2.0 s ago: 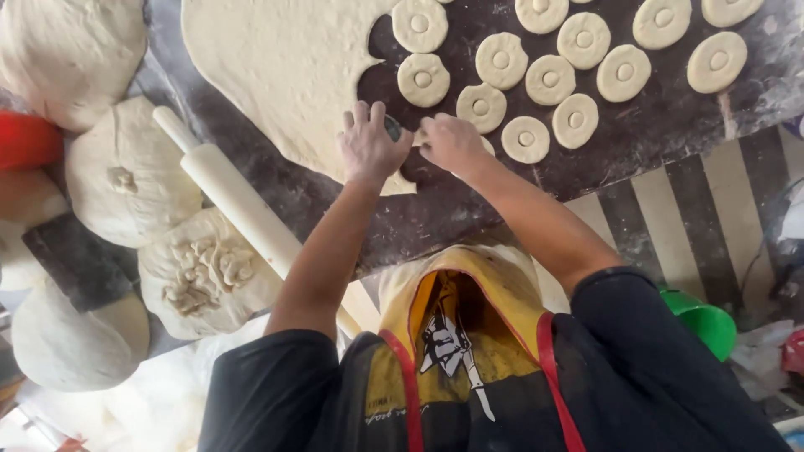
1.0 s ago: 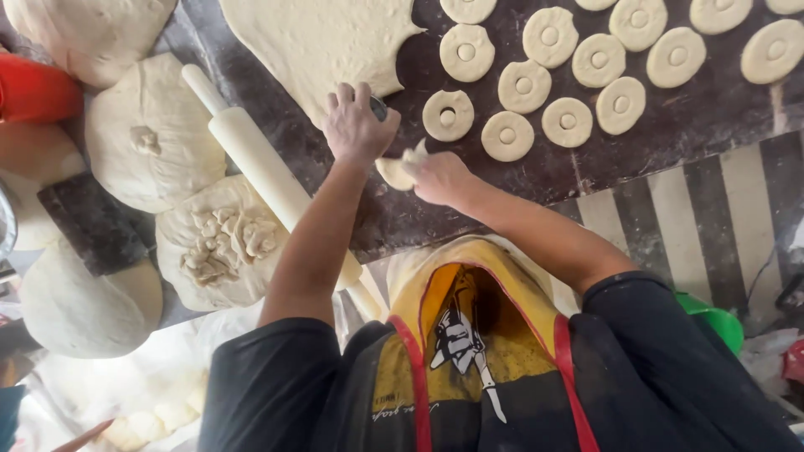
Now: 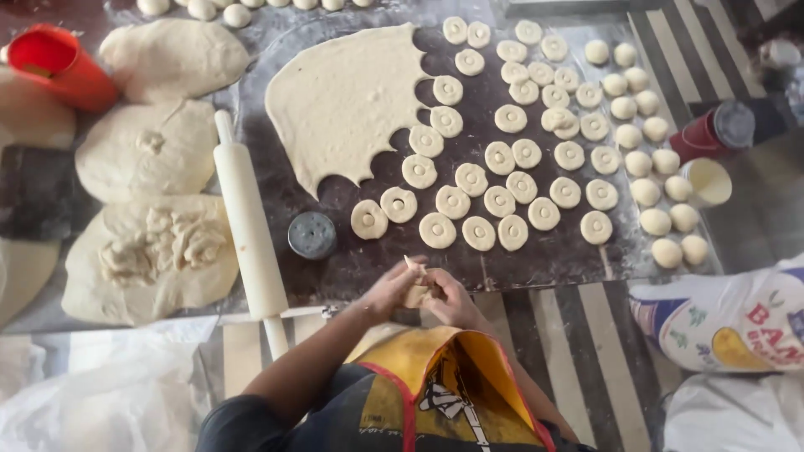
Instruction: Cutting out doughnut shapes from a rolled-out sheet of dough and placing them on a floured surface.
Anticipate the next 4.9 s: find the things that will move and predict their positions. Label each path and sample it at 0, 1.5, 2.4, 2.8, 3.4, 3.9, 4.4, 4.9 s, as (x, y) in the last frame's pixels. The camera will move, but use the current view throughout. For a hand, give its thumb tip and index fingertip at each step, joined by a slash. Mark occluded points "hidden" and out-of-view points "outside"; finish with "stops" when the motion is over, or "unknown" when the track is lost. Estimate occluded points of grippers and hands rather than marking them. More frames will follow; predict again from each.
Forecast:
raw doughnut: (368, 218) (368, 218) (361, 211) (386, 237) (417, 239) (426, 190) (468, 90) (468, 90)
left hand: (415, 268)/(417, 257) (183, 253)/(145, 240) (289, 249)/(289, 240) (370, 227)/(367, 218) (418, 245)/(415, 238) (373, 221)/(371, 218) (355, 233)/(358, 233) (355, 229)/(357, 232)
right hand: (428, 300)/(422, 283) (406, 229)/(409, 220) (374, 210)/(378, 200) (397, 223)/(384, 223) (417, 229)/(403, 228) (433, 168)/(425, 166) (433, 141)/(430, 148) (372, 193)/(376, 190)

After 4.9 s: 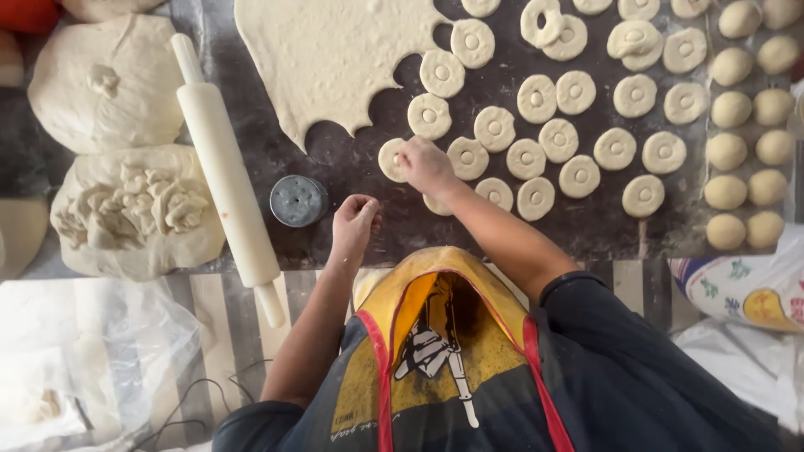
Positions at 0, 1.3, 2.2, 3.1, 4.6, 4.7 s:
raw doughnut: (441, 73) (413, 52) (430, 63) (472, 131) (434, 117) (440, 92)
raw doughnut: (472, 43) (472, 43) (472, 43) (472, 43) (491, 68) (513, 113)
left hand: (374, 200)/(376, 203) (358, 211)/(355, 212) (379, 200)/(376, 190) (424, 153)/(423, 146) (429, 118)/(431, 110) (431, 99)/(434, 87)
right hand: (397, 157)/(402, 153) (455, 63)/(458, 61) (438, 99)/(442, 89) (482, 122)/(464, 114) (494, 68)/(494, 53) (519, 110)/(516, 90)

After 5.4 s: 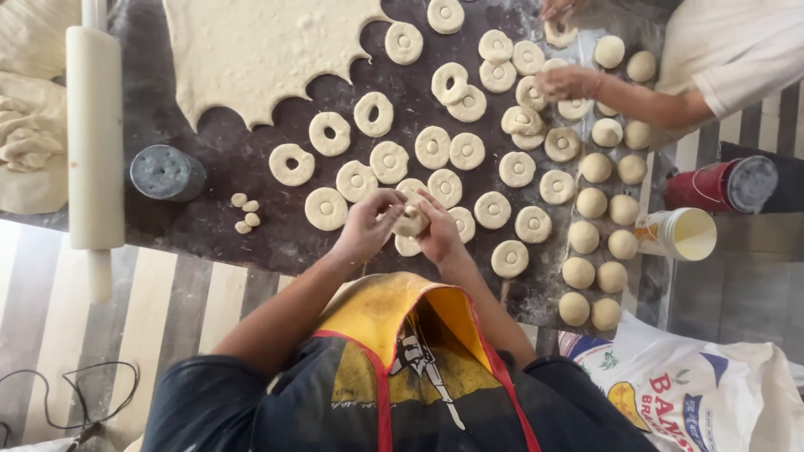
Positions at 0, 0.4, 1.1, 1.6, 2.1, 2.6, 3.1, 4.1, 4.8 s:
raw doughnut: (410, 213) (385, 197) (423, 83) (423, 83) (423, 83) hidden hidden hidden hidden
clump of small dough centres: hidden hidden hidden hidden (432, 157) (413, 196) (417, 217) (459, 227) (495, 241)
left hand: (407, 216)/(404, 210) (386, 205)/(385, 195) (341, 224)/(343, 228) (340, 202)/(334, 199) (324, 193)/(322, 192) (263, 176)/(260, 175) (265, 179)/(263, 178) (268, 181)/(266, 180) (273, 180)/(271, 179)
right hand: (423, 200)/(416, 188) (399, 181)/(391, 169) (429, 121)/(435, 115) (400, 155)/(404, 155) (425, 158)/(425, 152) (403, 188)/(404, 183) (413, 212)/(415, 212) (455, 216)/(459, 214) (496, 224)/(498, 223)

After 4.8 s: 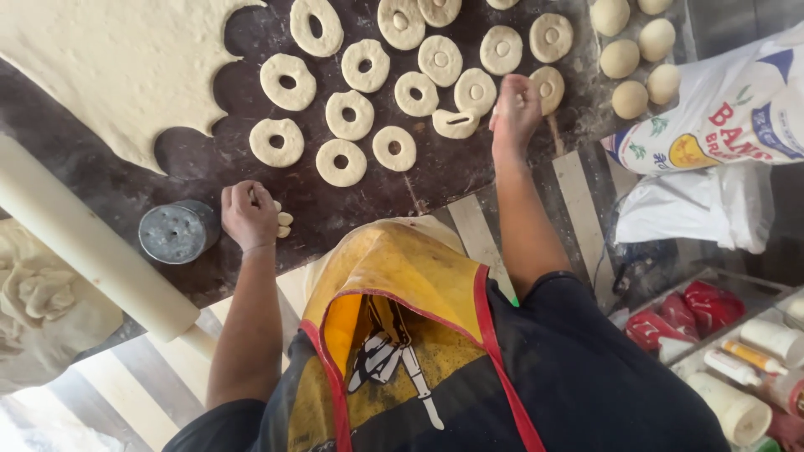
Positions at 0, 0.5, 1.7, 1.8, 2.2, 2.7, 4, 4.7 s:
clump of small dough centres: (513, 103) (541, 91) (575, 16) (564, 21) (529, 41) (440, 63) outside outside
left hand: (255, 185)/(253, 185) (264, 184)/(260, 183) (283, 202)/(264, 197) stops
right hand: (505, 82)/(507, 78) (543, 71)/(546, 68) (563, 11)/outside (551, 15)/outside (499, 41)/(504, 35) (429, 64)/(431, 56) outside outside

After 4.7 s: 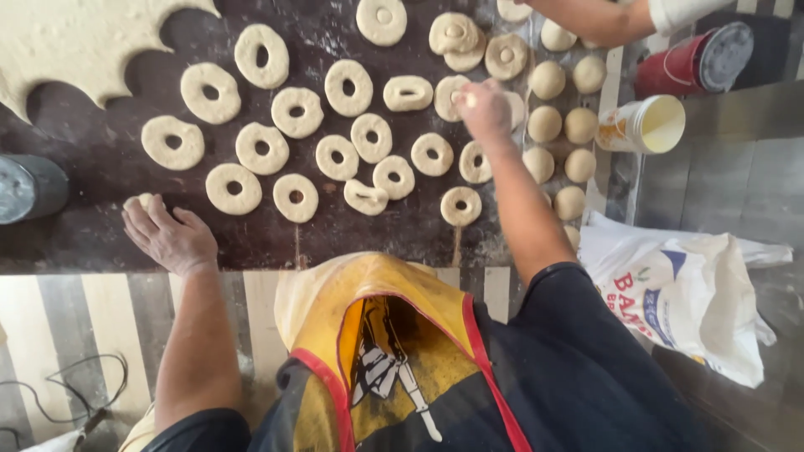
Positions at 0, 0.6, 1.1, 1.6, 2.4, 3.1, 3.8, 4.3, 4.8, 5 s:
round metal doughnut cutter: (28, 188) (28, 188) (28, 188) (28, 188) (28, 188) (28, 188) (28, 188) (28, 188) (55, 183) (74, 184)
raw doughnut: (172, 142) (172, 142) (172, 142) (172, 142) (172, 142) (172, 142) (172, 142) (172, 142) (204, 133) (214, 140)
raw doughnut: (510, 109) (510, 109) (534, 82) (548, 111) stops
clump of small dough centres: (467, 99) (521, 94) (567, 91) (382, 178) (137, 210) outside outside hidden hidden hidden
left hand: (180, 210)/(158, 194) (170, 203)/(146, 188) (152, 200)/(149, 190) (221, 175)/(233, 171) (151, 167)/(163, 163) outside outside outside (102, 175)/(60, 131) (132, 180)/(99, 143)
right hand: (462, 94)/(466, 90) (515, 83)/(519, 82) (583, 91)/(592, 82) (394, 170)/(386, 147) (140, 253)/(120, 157) (227, 172)/(225, 153) (231, 173)/(228, 158) (223, 165)/(218, 154) (256, 131)/(265, 110) (254, 126)/(268, 108)

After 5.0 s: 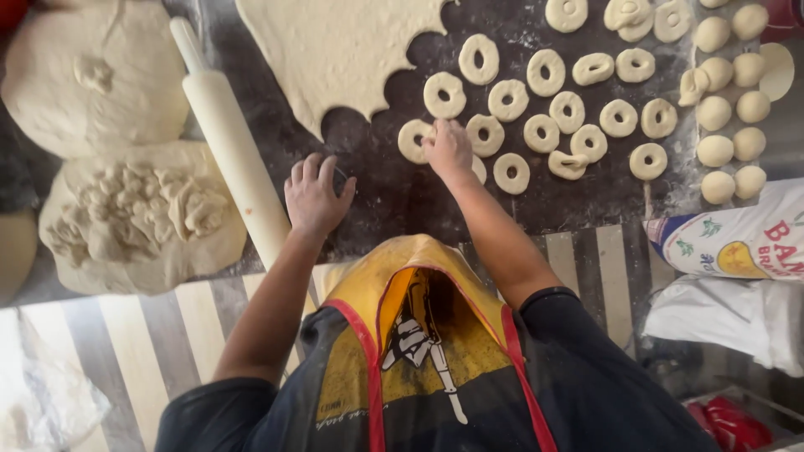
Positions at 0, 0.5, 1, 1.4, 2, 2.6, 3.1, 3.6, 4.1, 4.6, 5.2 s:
round metal doughnut cutter: (332, 183) (335, 174) (335, 158) (339, 128) (338, 142) (329, 142) (329, 142) (329, 142) (329, 142) (329, 142) (334, 150)
raw doughnut: (416, 141) (419, 142) (476, 66) outside outside outside outside outside outside outside hidden
raw doughnut: outside outside outside outside outside (511, 68) outside outside stops
left hand: (353, 182)/(333, 156) (347, 177)/(328, 152) (340, 159)/(318, 147) (338, 138)/(318, 125) (334, 149)/(320, 135) (495, 95)/(493, 87) (460, 130)/(459, 129) (303, 92)/(302, 89) (208, 175)/(181, 168) (245, 132)/(231, 120) (356, 143)/(342, 142)
right hand: (426, 132)/(435, 116) (429, 135)/(424, 125) (489, 49)/(473, 48) outside outside (495, 83)/(480, 74) (522, 2)/outside (509, 98)/(510, 86) (436, 115)/(431, 108) (433, 137)/(428, 132) (451, 127)/(450, 118)

